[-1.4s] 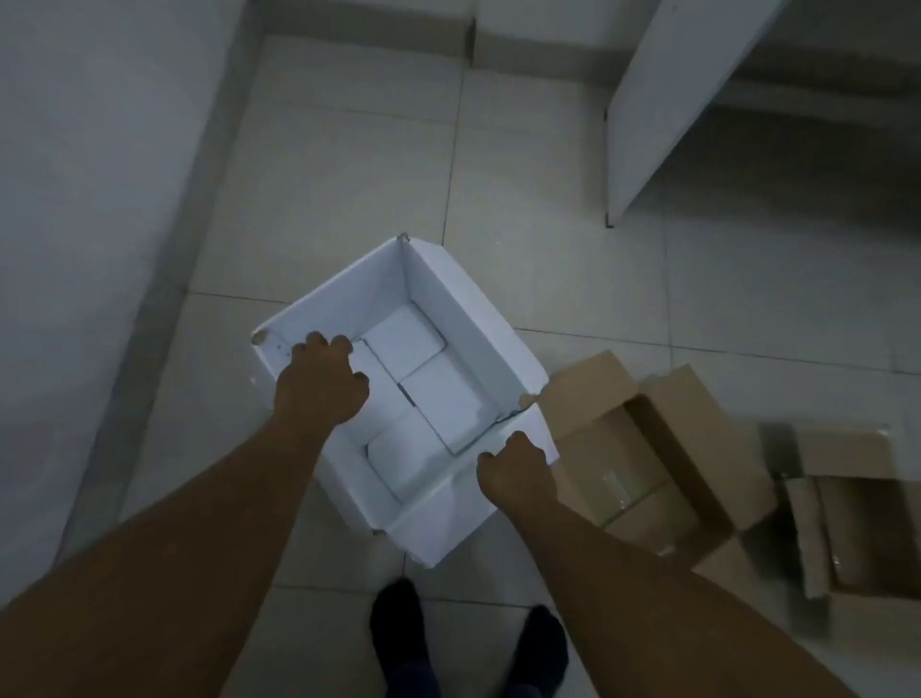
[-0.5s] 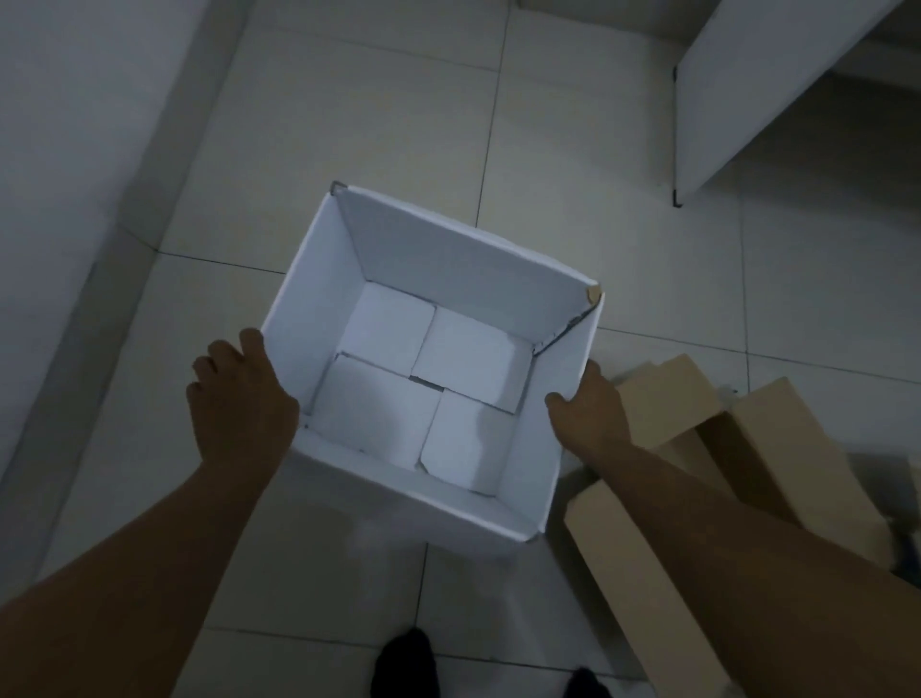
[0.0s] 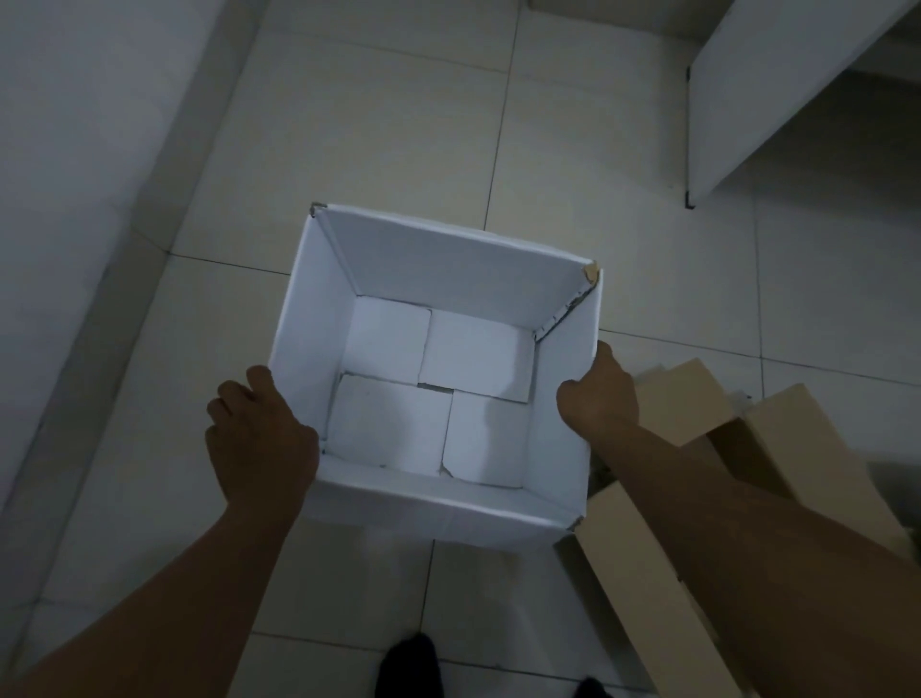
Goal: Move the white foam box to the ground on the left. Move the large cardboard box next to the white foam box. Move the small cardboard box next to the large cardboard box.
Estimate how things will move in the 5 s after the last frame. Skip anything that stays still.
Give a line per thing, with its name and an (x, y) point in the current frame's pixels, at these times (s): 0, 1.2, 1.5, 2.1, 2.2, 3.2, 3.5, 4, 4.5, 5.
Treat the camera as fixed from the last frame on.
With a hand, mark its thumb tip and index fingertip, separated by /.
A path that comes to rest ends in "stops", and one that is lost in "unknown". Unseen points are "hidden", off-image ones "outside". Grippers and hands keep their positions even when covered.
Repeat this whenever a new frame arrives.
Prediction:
white foam box: (439, 374) (389, 336) stops
large cardboard box: (734, 504) (734, 504) (743, 555) (725, 538) (723, 531) (707, 450) (728, 456) stops
left hand: (281, 450)/(261, 396) (713, 514)/(707, 504) (675, 501)/(661, 467) (652, 488)/(648, 470) (645, 480)/(641, 463) (627, 455)/(610, 430) (693, 477)/(666, 441) outside/(875, 522) outside outside
right hand: (570, 387)/(579, 357) (800, 579)/(825, 571) (795, 613)/(853, 613) (794, 580)/(820, 576) (793, 564)/(827, 555) (798, 464)/(798, 451) (836, 472)/(843, 446) outside outside outside

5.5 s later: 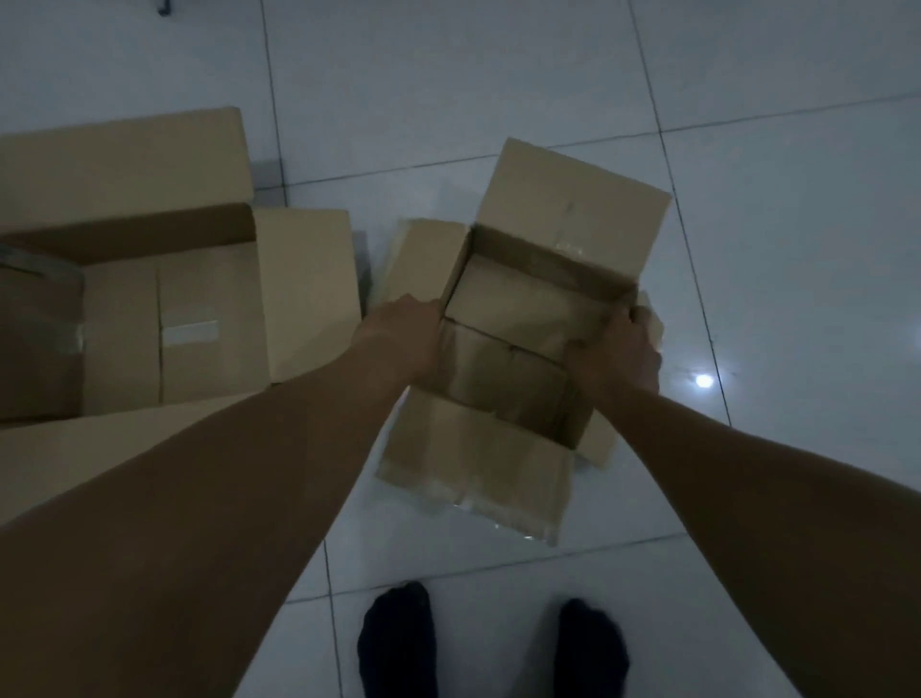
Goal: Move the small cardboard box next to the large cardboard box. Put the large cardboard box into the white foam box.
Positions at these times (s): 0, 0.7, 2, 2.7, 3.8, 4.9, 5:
large cardboard box: (137, 317) (137, 317) (137, 317) (168, 324) outside outside outside
small cardboard box: (525, 334) (515, 264) (516, 254) stops
left hand: (429, 341)/(431, 319) (430, 301)/(432, 280) outside (20, 362)/(15, 361) unknown
right hand: (577, 344)/(611, 316) (594, 272)/(596, 202) (154, 324)/(198, 280) (249, 306)/(281, 297) unknown

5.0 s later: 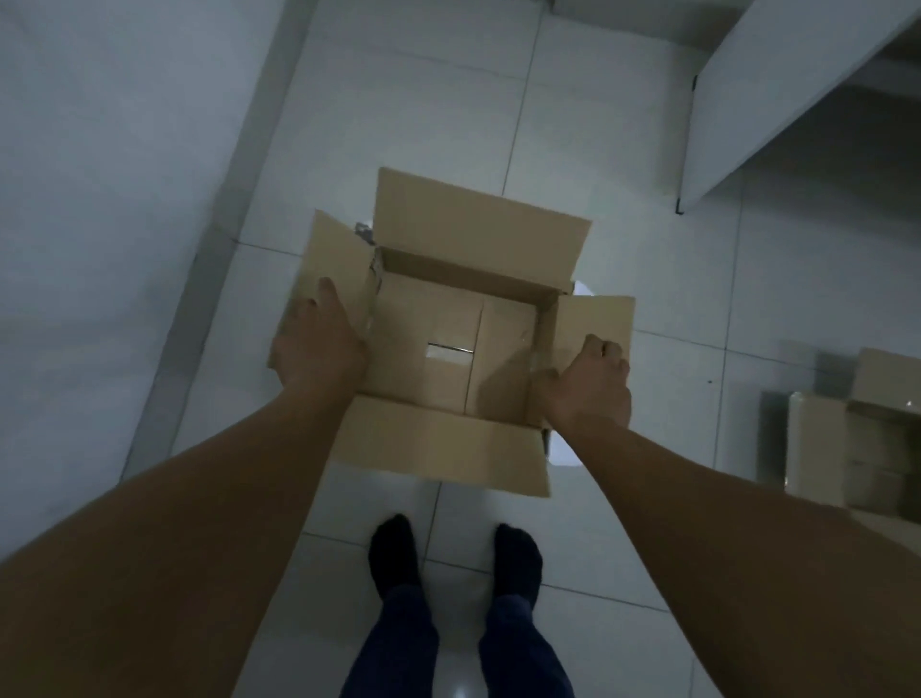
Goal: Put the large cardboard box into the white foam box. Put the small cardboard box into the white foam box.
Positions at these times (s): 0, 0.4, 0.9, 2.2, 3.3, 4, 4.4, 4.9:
large cardboard box: (455, 340) (439, 351) (439, 351) (439, 351) (439, 351) (439, 351) (439, 351) hidden
small cardboard box: (878, 461) (878, 461) (878, 461) (878, 461) outside (661, 452) (520, 390) (461, 351)
left hand: (354, 338)/(323, 285) (369, 337)/(360, 308) (545, 377)/(532, 357) (892, 460)/(869, 431) outside (590, 469)/(583, 430) (436, 386)/(439, 360) (385, 334)/(380, 304)
right hand: (550, 360)/(583, 349) (525, 366)/(557, 345) (662, 407)/(680, 379) outside outside (771, 473)/(774, 462) (618, 409)/(628, 396) (544, 378)/(557, 368)

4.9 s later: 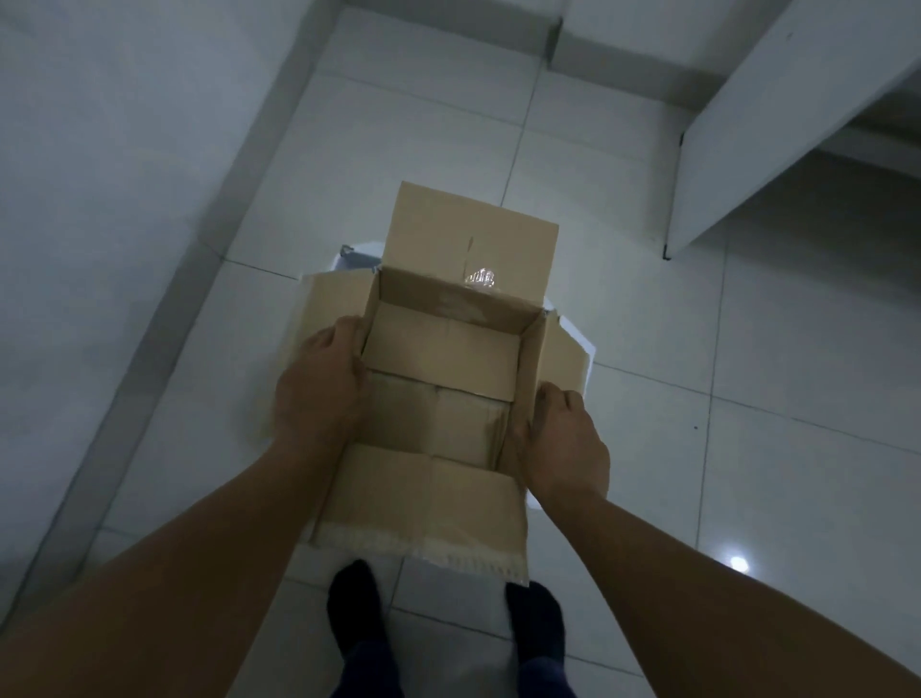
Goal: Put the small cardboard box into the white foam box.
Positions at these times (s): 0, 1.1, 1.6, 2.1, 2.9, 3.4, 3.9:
white foam box: (446, 367) (427, 377) (434, 344) (472, 269) (519, 147) (549, 86) (569, 44)
large cardboard box: hidden (424, 376) (433, 346) (468, 276) (515, 157) (542, 98) (562, 57)
small cardboard box: (439, 381) (429, 384) (436, 352) (472, 277) (519, 153) (547, 92) (566, 51)
left hand: (359, 359)/(357, 328) (354, 370)/(333, 313) (367, 349)/(356, 282) (407, 275)/(398, 211) (460, 144)/(456, 93) (493, 89)/(485, 39) (515, 43)/(509, 3)
right hand: (524, 415)/(538, 405) (507, 407)/(542, 369) (500, 386)/(540, 342) (532, 308)/(568, 264) (571, 181)/(605, 142) (598, 117)/(630, 73) (618, 72)/(648, 28)

